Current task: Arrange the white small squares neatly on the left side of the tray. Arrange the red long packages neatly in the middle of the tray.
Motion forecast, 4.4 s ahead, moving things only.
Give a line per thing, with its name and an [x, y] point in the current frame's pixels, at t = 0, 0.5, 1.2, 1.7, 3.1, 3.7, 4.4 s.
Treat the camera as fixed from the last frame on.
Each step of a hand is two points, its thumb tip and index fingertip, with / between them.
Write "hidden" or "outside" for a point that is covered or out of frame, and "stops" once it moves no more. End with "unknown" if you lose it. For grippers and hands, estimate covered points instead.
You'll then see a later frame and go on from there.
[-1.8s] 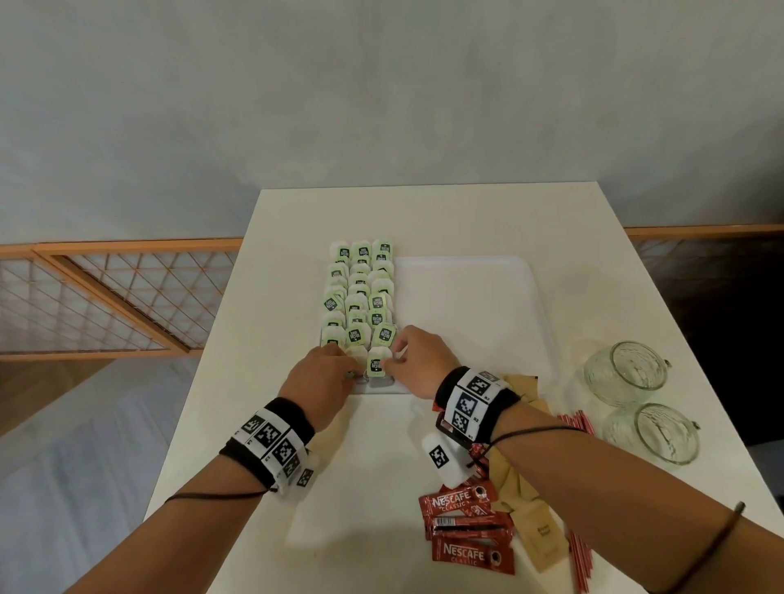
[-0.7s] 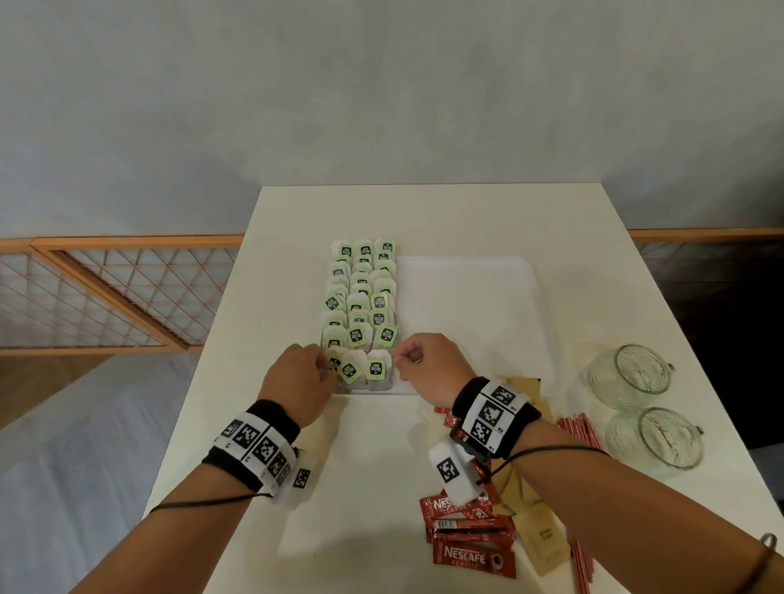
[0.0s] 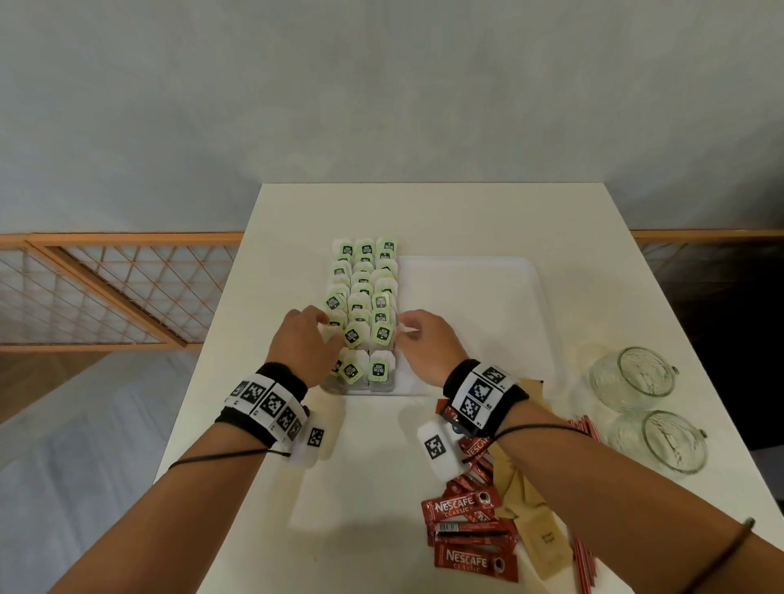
bunch of red Nescafe sachets: [468, 490] [468, 490] [468, 490] [468, 490] [468, 490] [468, 490] [467, 447]
left hand: [338, 332]/[324, 319] [336, 326]/[317, 308] [339, 309]/[331, 302] [340, 304]/[334, 301] [349, 275]/[338, 269] [348, 276]/[324, 254] [466, 465]/[449, 426]
right hand: [395, 334]/[395, 324] [392, 331]/[398, 315] [387, 312]/[395, 293] [376, 307]/[379, 291] [389, 274]/[393, 267] [385, 266]/[401, 244] [483, 429]/[469, 395]

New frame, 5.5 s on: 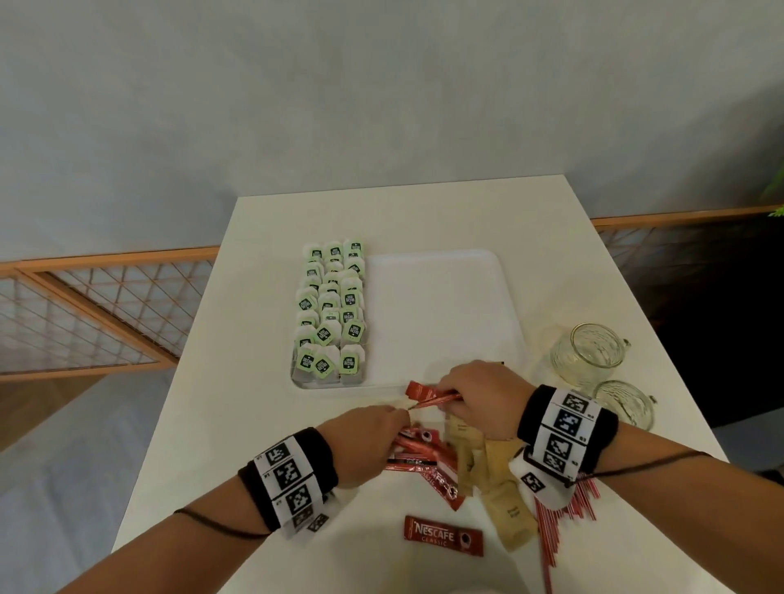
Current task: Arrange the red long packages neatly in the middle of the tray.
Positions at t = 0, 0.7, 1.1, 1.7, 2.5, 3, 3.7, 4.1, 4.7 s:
bunch of red Nescafe sachets: [414, 443] [373, 323] [379, 314] [364, 297] [318, 258] [321, 260] [323, 259] [328, 258] [333, 265]
red Nescafe sachet: hidden [412, 343] [408, 334] [400, 325] [393, 253] [385, 264] stops
red Nescafe sachet: hidden hidden hidden hidden [344, 295] [354, 285] [366, 277] [376, 256] [391, 273]
left hand: [397, 441]/[403, 436] [390, 326]/[380, 366] [396, 323]/[395, 348] [380, 307]/[379, 311] [333, 258]/[335, 269] [337, 254]/[341, 276] [344, 256]/[352, 266] [346, 252]/[353, 265] [341, 261]/[345, 267]
right hand: [438, 402]/[451, 411] [411, 345]/[411, 360] [396, 342]/[397, 368] [397, 329]/[399, 362] [416, 249]/[411, 252] [402, 257]/[411, 267] [383, 262]/[376, 275] [401, 257]/[395, 260] [413, 269]/[418, 274]

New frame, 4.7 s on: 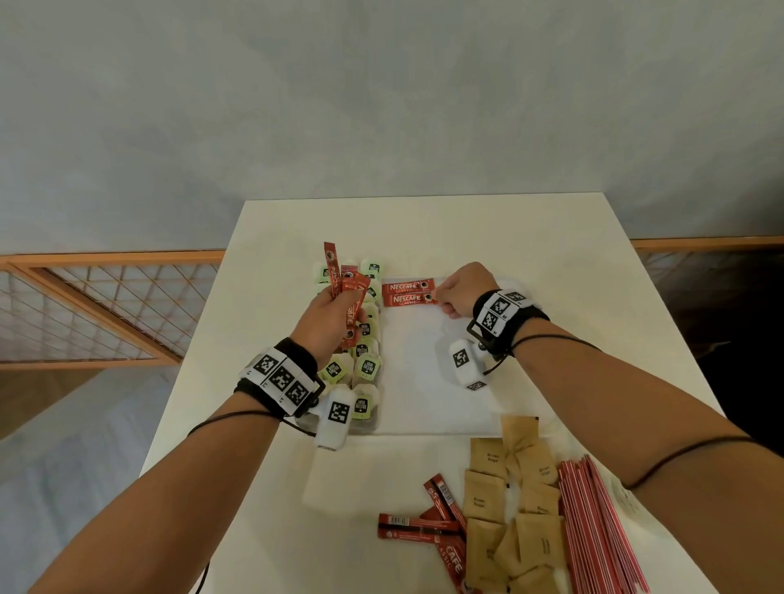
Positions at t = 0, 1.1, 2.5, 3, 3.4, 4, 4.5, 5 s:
bunch of red Nescafe sachets: [347, 289] [368, 299] [356, 298] [353, 306] [355, 310] [377, 312] [356, 304] [357, 317]
red Nescafe sachet: hidden [382, 310] [408, 296] [412, 314] stops
red Nescafe sachet: hidden hidden hidden hidden hidden [389, 316] [412, 304] [408, 322]
left hand: [358, 290]/[361, 297] [380, 305]/[384, 317] [374, 305]/[373, 318] [360, 314]/[374, 315] [362, 322]/[370, 321] [383, 324]/[397, 322] [366, 318]/[374, 318] [361, 325]/[375, 327]
right hand: [435, 297]/[440, 302] [394, 298]/[392, 302] [436, 296]/[433, 301] [435, 311]/[439, 323] [427, 303]/[438, 323] [404, 307]/[400, 306] [441, 299]/[440, 303] [431, 319]/[435, 328]

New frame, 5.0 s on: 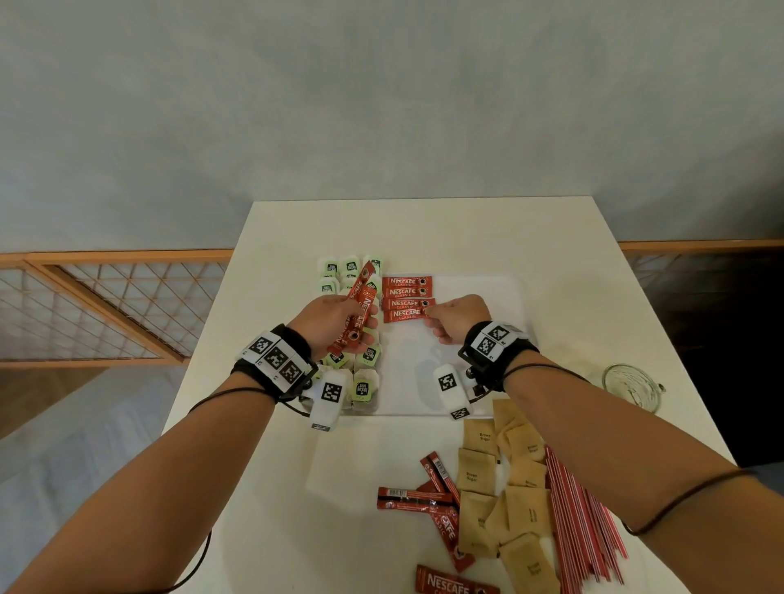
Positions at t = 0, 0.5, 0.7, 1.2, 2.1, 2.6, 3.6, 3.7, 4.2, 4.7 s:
bunch of red Nescafe sachets: [360, 306] [369, 309] [379, 318] [388, 297] [366, 288] [373, 294] [349, 323] [349, 327] hidden hidden
red Nescafe sachet: hidden hidden [391, 323] [401, 334] [416, 319] [406, 326] stops
red Nescafe sachet: hidden hidden hidden hidden hidden hidden [409, 316] [408, 327] [406, 340] [408, 337]
red Nescafe sachet: hidden hidden hidden hidden hidden hidden hidden hidden [357, 329] [385, 326]
left hand: [363, 313]/[376, 315] [381, 315]/[382, 324] [390, 318]/[391, 333] [393, 312]/[391, 326] [370, 295]/[366, 321] [366, 308]/[365, 320] [346, 314]/[359, 324] [342, 322]/[358, 324] [343, 333]/[364, 329] [373, 338]/[377, 325]
right hand: [429, 311]/[432, 319] [418, 290]/[416, 303] [408, 308]/[404, 310] [403, 315]/[406, 325] [448, 314]/[441, 321] [430, 320]/[433, 328] [434, 315]/[434, 314] [434, 326]/[434, 327] [430, 337]/[434, 341] [427, 320]/[434, 340]

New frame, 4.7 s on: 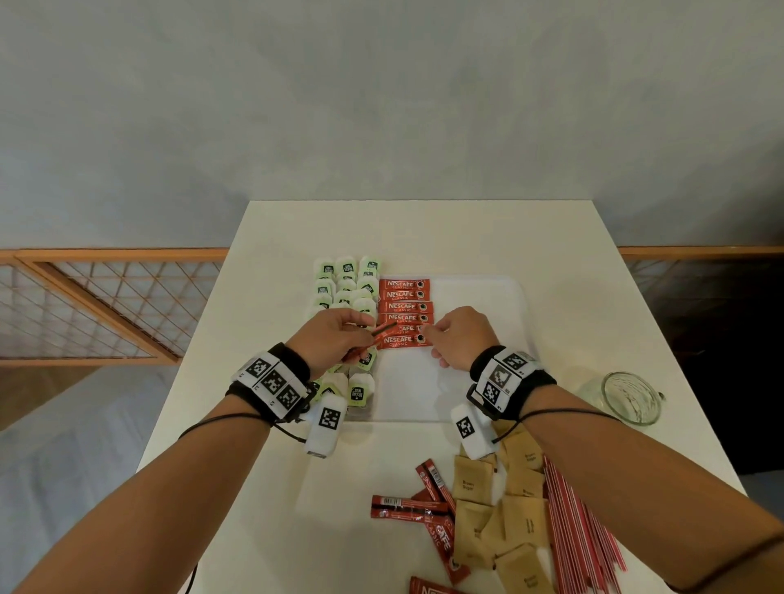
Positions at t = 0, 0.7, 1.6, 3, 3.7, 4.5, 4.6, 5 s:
red Nescafe sachet: [381, 329] [399, 334] [405, 351] [408, 357] stops
red Nescafe sachet: [434, 481] [434, 481] [434, 481] [439, 478] [472, 462] [452, 418] [433, 406] [419, 390]
red Nescafe sachet: [434, 587] [434, 587] [434, 587] [434, 587] [452, 566] [401, 399] [394, 393] [376, 368]
red Nescafe sachet: [443, 543] [443, 543] [443, 543] [436, 537] [415, 469] [393, 395] [388, 387] [372, 363]
red Nescafe sachet: [409, 508] [409, 508] [409, 508] hidden hidden [388, 402] [384, 388] [367, 362]
left hand: [368, 341]/[373, 328] [378, 334]/[381, 337] [368, 405]/[368, 407] [418, 528]/[414, 509] [430, 562]/[424, 524] [420, 402]/[384, 432] [426, 397]/[384, 424] [400, 380]/[385, 398]
right hand: [424, 323]/[431, 344] [426, 330]/[421, 329] [430, 348]/[437, 362] [433, 465]/[460, 491] [466, 449]/[481, 461] [438, 418]/[455, 426] [427, 423]/[442, 426] [434, 395]/[430, 386]

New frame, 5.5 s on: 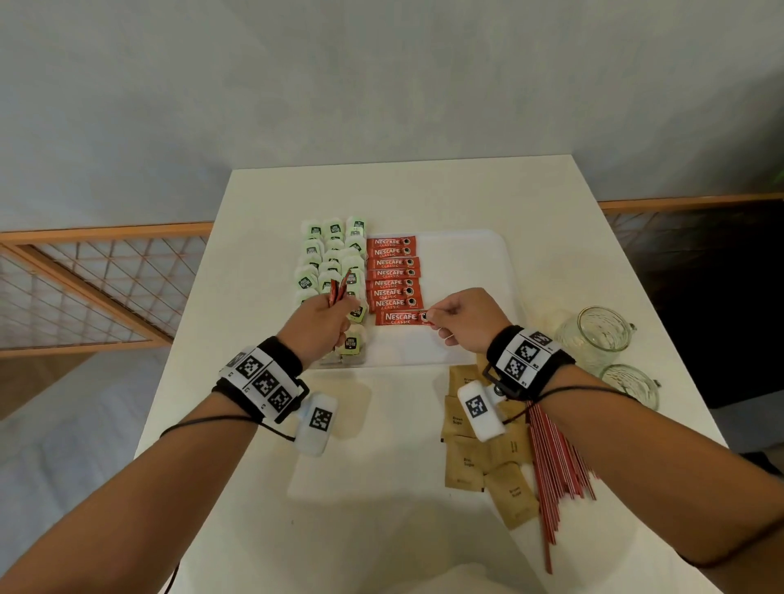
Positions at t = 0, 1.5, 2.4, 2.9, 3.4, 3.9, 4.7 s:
red Nescafe sachet: [339, 293] [387, 326] [393, 329] stops
red Nescafe sachet: [336, 293] [352, 306] [345, 299] [357, 321] [387, 328] [402, 337] [397, 341]
red Nescafe sachet: [332, 293] [343, 301] [330, 304] [341, 319] [354, 319] [333, 313] [372, 333]
left hand: [355, 299]/[348, 312] [376, 327]/[360, 333] [343, 322]/[355, 319] [367, 341]/[357, 340] [375, 337]/[381, 337] [327, 318]/[344, 337] [356, 345]/[355, 339]
right hand: [431, 311]/[428, 317] [400, 321]/[397, 319] [415, 324]/[420, 325] [412, 310]/[424, 314] [398, 315]/[398, 318] [426, 328]/[425, 336] [412, 320]/[419, 328]

